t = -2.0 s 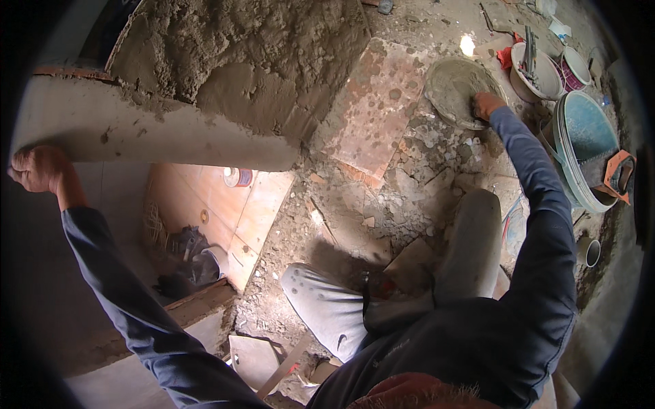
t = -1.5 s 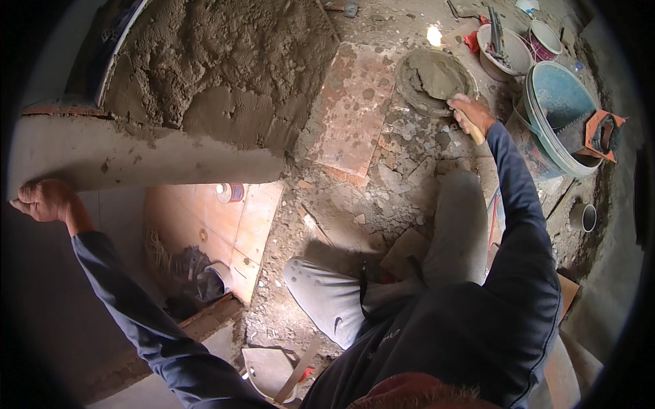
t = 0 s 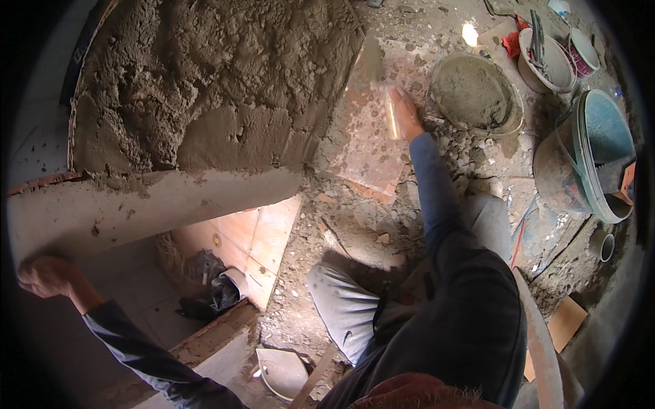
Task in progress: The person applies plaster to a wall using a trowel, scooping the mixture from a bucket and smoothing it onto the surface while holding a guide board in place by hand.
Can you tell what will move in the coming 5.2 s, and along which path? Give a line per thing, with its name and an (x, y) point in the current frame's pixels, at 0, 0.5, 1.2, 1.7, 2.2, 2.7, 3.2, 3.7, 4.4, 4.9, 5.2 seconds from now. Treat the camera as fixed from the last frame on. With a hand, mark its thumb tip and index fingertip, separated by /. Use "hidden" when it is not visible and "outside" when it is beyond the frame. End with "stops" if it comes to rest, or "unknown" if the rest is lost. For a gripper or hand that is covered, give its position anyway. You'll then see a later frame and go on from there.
pointed trowel with wooden handle: (380, 80) (331, 88) (507, 88) (495, 111) (394, 86) (366, 43) (365, 48) (393, 21) (490, 88) (479, 110) (490, 115)
right hand: (389, 87)/(383, 88) (316, 107)/(324, 104) (503, 89)/(502, 81) (497, 123)/(502, 126) (396, 98)/(388, 100) (354, 59)/(365, 56) (351, 52)/(353, 54) (370, 34)/(372, 32) (495, 103)/(497, 92) (479, 119)/(485, 124) (490, 125)/(493, 135)

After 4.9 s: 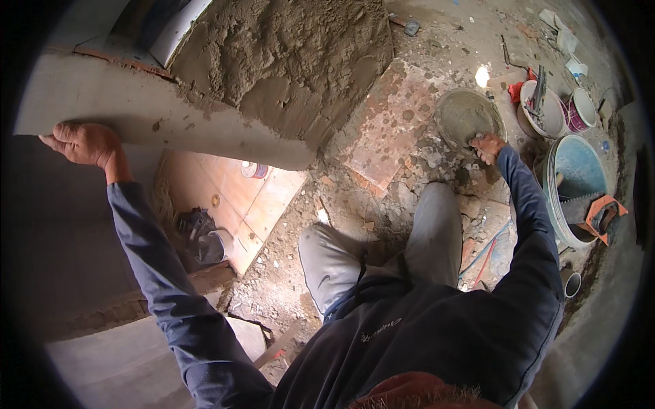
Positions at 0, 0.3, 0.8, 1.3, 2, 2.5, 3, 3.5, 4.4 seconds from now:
pointed trowel with wooden handle: (473, 136) (479, 140) (364, 142) (361, 111) (289, 91) (253, 167) (192, 105) (256, 48) (467, 108)
left hand: (60, 126)/(50, 121) (62, 127)/(57, 114) (61, 122)/(72, 100) (62, 115)/(70, 94) (60, 122)/(72, 98) (62, 121)/(64, 104) (62, 121)/(72, 97) (67, 121)/(71, 105) (71, 116)/(66, 103)
right hand: (471, 143)/(476, 148) (478, 147)/(479, 157) (374, 157)/(360, 164) (297, 118)/(321, 107) (293, 93)/(289, 96) (258, 180)/(257, 181) (183, 97)/(191, 112) (250, 65)/(256, 72) (461, 126)/(468, 121)

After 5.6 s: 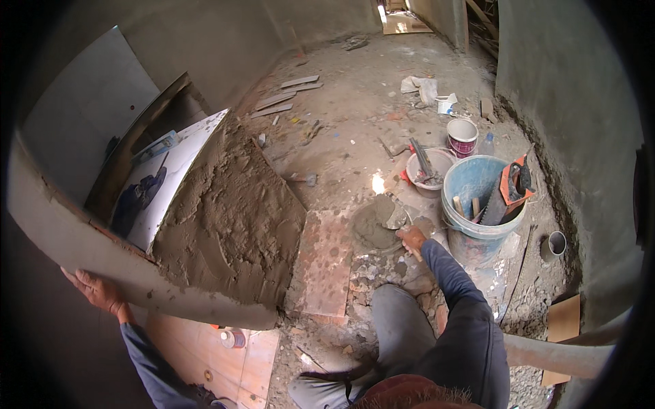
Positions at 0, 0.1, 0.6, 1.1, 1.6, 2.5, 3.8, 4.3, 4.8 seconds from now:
pointed trowel with wooden handle: (395, 225) (388, 221) (281, 248) (305, 203) (240, 273) (218, 237) (226, 274) (402, 213) (379, 236)
left hand: (79, 272)/(68, 265) (76, 272)/(64, 267) (78, 264)/(78, 256) (78, 268)/(83, 259) (76, 269)/(79, 258) (73, 271)/(71, 264) (78, 274)/(66, 264) (79, 276)/(68, 268) (72, 278)/(59, 269)
right hand: (395, 234)/(399, 235) (390, 234)/(393, 234) (292, 257)/(280, 265) (261, 217)/(281, 200) (241, 303)/(245, 292) (224, 249)/(234, 246) (235, 279)/(248, 283) (398, 210)/(400, 209) (381, 240)/(391, 245)

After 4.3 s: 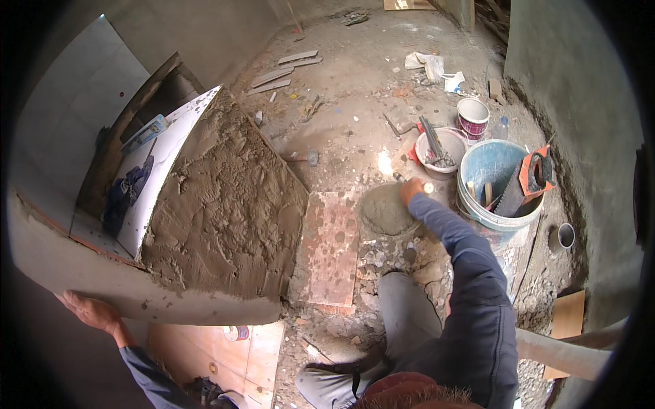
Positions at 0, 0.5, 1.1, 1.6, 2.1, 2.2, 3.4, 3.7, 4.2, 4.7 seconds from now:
pointed trowel with wooden handle: (407, 195) (384, 221) (344, 227) (298, 232) (328, 240) (329, 241) (377, 226) (355, 218) (350, 233) (327, 230)
left hand: (68, 296)/(57, 287) (61, 300)/(49, 290) (61, 294)/(51, 286) (59, 295)/(60, 284) stops
right hand: (403, 192)/(406, 191) (387, 225)/(397, 230) (349, 232)/(347, 240) (301, 240)/(298, 248) (331, 245)/(322, 250) (332, 247)/(323, 251) (371, 231)/(366, 235) (361, 224)/(350, 228) (326, 250)/(331, 246) (318, 240)/(320, 237)

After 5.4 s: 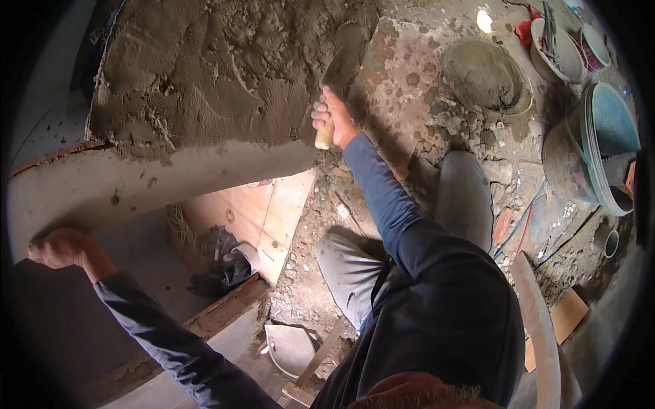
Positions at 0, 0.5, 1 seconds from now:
pointed trowel with wooden handle: (336, 82) (291, 69) (467, 72)
left hand: (36, 241)/(35, 233) (29, 239)/(33, 216) (44, 226)/(38, 215)
right hand: (327, 87)/(326, 100) (280, 79)/(285, 86) (470, 89)/(475, 87)

